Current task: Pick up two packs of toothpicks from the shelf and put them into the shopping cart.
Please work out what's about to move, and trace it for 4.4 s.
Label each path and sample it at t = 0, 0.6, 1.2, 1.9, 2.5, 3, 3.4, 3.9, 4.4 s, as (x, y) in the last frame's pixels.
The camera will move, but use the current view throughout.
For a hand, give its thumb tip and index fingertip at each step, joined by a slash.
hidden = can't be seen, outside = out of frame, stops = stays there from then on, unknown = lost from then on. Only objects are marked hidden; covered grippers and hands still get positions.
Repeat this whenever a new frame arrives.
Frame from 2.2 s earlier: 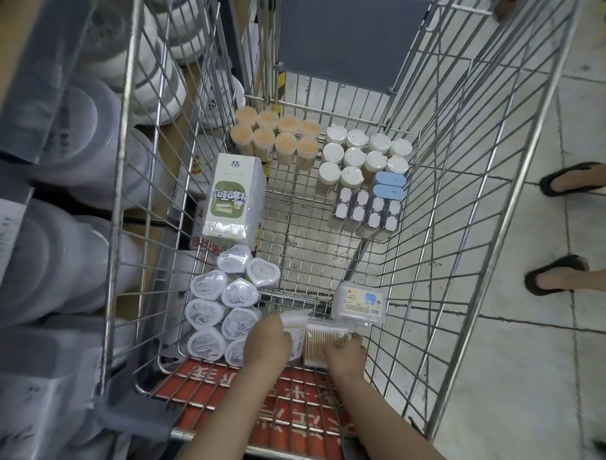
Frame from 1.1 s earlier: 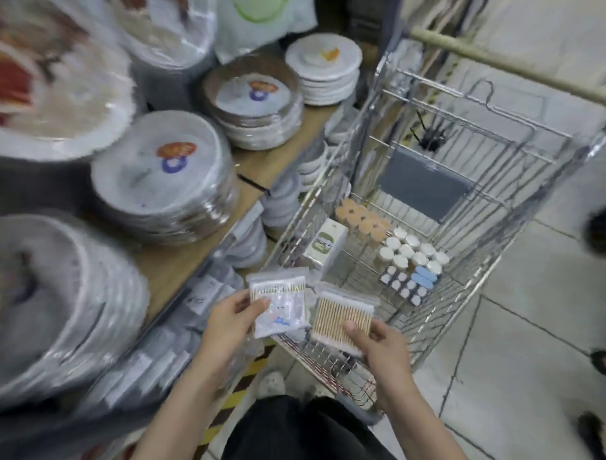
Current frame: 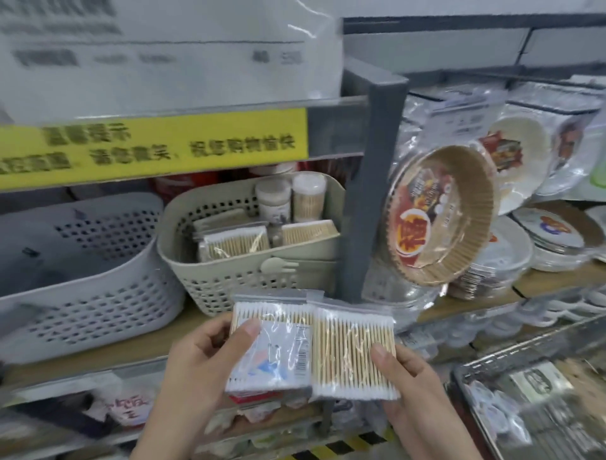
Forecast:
cotton swab pack with printed label: (271, 343) (191, 248) (242, 202) hidden hidden hidden hidden hidden hidden
clear pack of wooden cotton swabs: (353, 352) (248, 259) (267, 201) (286, 222) (289, 220) (283, 218) (297, 220) (295, 229) hidden
left hand: (254, 319)/(266, 322) (200, 223)/(213, 234) (255, 180)/(260, 205) (274, 205)/(255, 224) (288, 220)/(274, 232) (273, 218)/(271, 213) (272, 223)/(281, 213) (254, 283)/(258, 257) (472, 434)/(479, 418)
right hand: (372, 377)/(343, 345) (266, 255)/(254, 257) (282, 183)/(287, 206) (313, 217)/(326, 202) (314, 212)/(323, 200) (298, 231)/(303, 230) (290, 232)/(297, 246) (327, 333)/(321, 311) outside

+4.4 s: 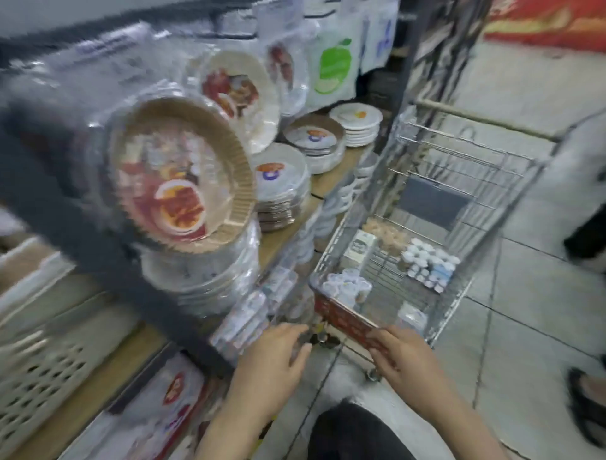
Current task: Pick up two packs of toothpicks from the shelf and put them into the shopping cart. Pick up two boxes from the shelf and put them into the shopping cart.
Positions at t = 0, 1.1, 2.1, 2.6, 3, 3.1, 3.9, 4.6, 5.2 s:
white toothpick box: (413, 271) (413, 271) (412, 273) (401, 257) (411, 211) (409, 201) (259, 355) hidden hidden
white toothpick box: (422, 275) (422, 275) (418, 279) (420, 266) (435, 217) (440, 205) (339, 277) outside hidden
left hand: (314, 334)/(316, 316) (398, 271)/(397, 271) (411, 280)/(419, 261) (406, 265)/(402, 249) (413, 205)/(407, 200) (415, 188)/(404, 193) (215, 346)/(242, 319) unknown
right hand: (371, 346)/(368, 343) (426, 283)/(429, 279) (416, 297)/(424, 280) (417, 275)/(427, 259) (437, 213)/(441, 216) (449, 193)/(438, 206) (341, 234)/(302, 265) outside unknown

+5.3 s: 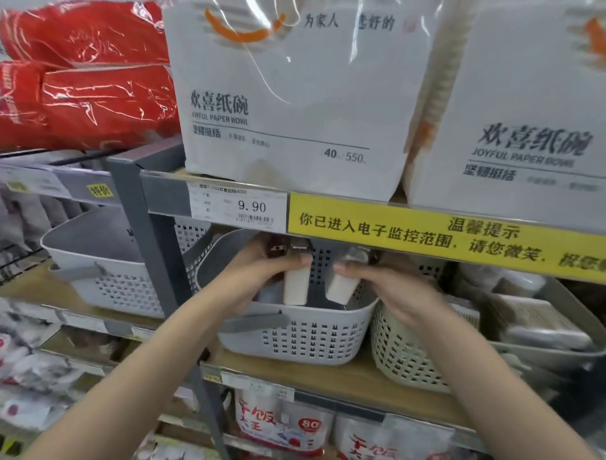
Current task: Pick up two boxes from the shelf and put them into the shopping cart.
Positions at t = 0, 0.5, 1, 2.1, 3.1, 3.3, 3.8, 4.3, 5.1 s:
white toothpick box: (297, 273) (313, 283) (317, 292) (313, 291) hidden hidden hidden hidden hidden
white toothpick box: (347, 274) (335, 285) (335, 297) (335, 297) hidden hidden hidden hidden hidden
left hand: (315, 265)/(306, 234) (312, 296)/(323, 277) (316, 311)/(327, 287) (313, 289)/(302, 286) outside outside outside outside outside
right hand: (330, 268)/(335, 253) (323, 300)/(334, 281) (330, 313)/(338, 288) (320, 282)/(332, 268) outside outside outside outside outside

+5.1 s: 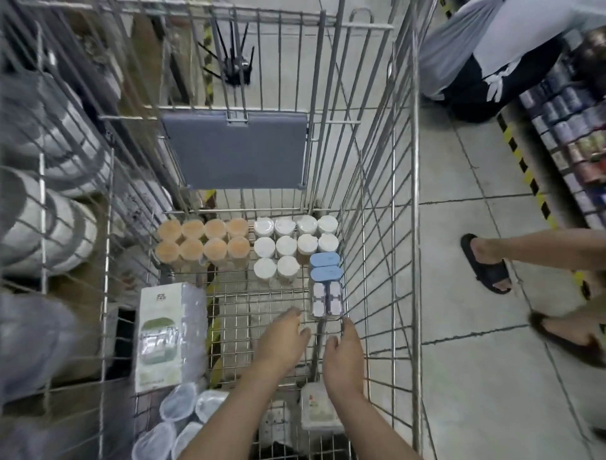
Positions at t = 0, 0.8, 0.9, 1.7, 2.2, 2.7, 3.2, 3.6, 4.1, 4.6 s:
white toothpick box: (319, 300) (306, 293) (291, 298) (211, 411) hidden hidden hidden hidden hidden hidden
white toothpick box: (335, 299) (333, 298) (332, 298) (301, 367) outside hidden hidden hidden hidden hidden
left hand: (309, 324)/(301, 307) (306, 298)/(297, 283) (296, 301)/(288, 291) (190, 422)/(173, 401) unknown
right hand: (338, 334)/(345, 311) (327, 310)/(339, 307) (324, 305)/(335, 309) (304, 385)/(304, 367) outside unknown

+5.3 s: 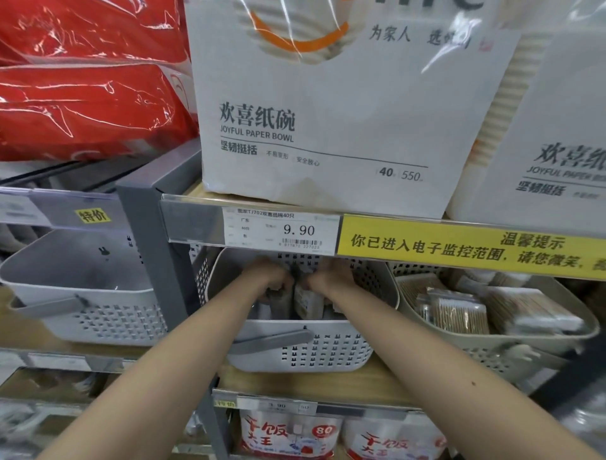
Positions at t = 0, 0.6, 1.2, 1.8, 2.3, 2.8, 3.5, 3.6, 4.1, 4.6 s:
white toothpick box: (278, 300) (290, 308) (298, 299) (297, 302) (298, 303) (297, 300) (299, 296) (299, 296) hidden hidden
white toothpick box: (309, 299) (312, 312) (318, 302) (316, 303) (318, 304) (316, 301) (317, 297) (317, 297) hidden hidden
left hand: (283, 291)/(284, 286) (292, 303)/(291, 302) (297, 308)/(294, 306) (300, 308)/(300, 310) (299, 309)/(291, 304) (299, 297)/(292, 298) (392, 347)/(401, 326) (457, 403)/(467, 383) outside outside
right hand: (301, 283)/(311, 272) (300, 308)/(309, 291) (321, 310)/(317, 294) (337, 322)/(325, 288) (350, 322)/(333, 280) (346, 316)/(327, 280) (466, 380)/(461, 348) (538, 452)/(535, 416) outside outside

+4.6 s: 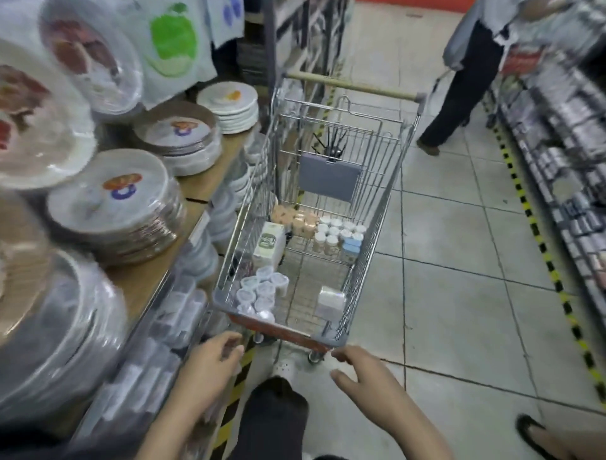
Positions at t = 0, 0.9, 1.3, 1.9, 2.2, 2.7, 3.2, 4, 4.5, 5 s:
blue-lidded toothpick box: (350, 250) (350, 250) (350, 250) (337, 248) (299, 250) (290, 253) (285, 240) (248, 290) outside hidden
blue-lidded toothpick box: (352, 243) (352, 243) (352, 243) (352, 243) (352, 243) (348, 246) (333, 240) (306, 244) (236, 396) hidden
left hand: (242, 347)/(246, 337) (339, 252)/(338, 247) (350, 252)/(348, 243) (335, 250)/(333, 245) (300, 253)/(296, 248) (289, 256)/(287, 250) (286, 240)/(281, 237) (239, 283)/(232, 284) outside unknown
right hand: (331, 366)/(327, 346) (363, 240)/(373, 222) (366, 238)/(373, 222) (352, 244)/(359, 221) (335, 249)/(347, 245) (348, 255)/(356, 243) (330, 244)/(336, 244) (300, 243)/(295, 238) (206, 407)/(203, 404) unknown

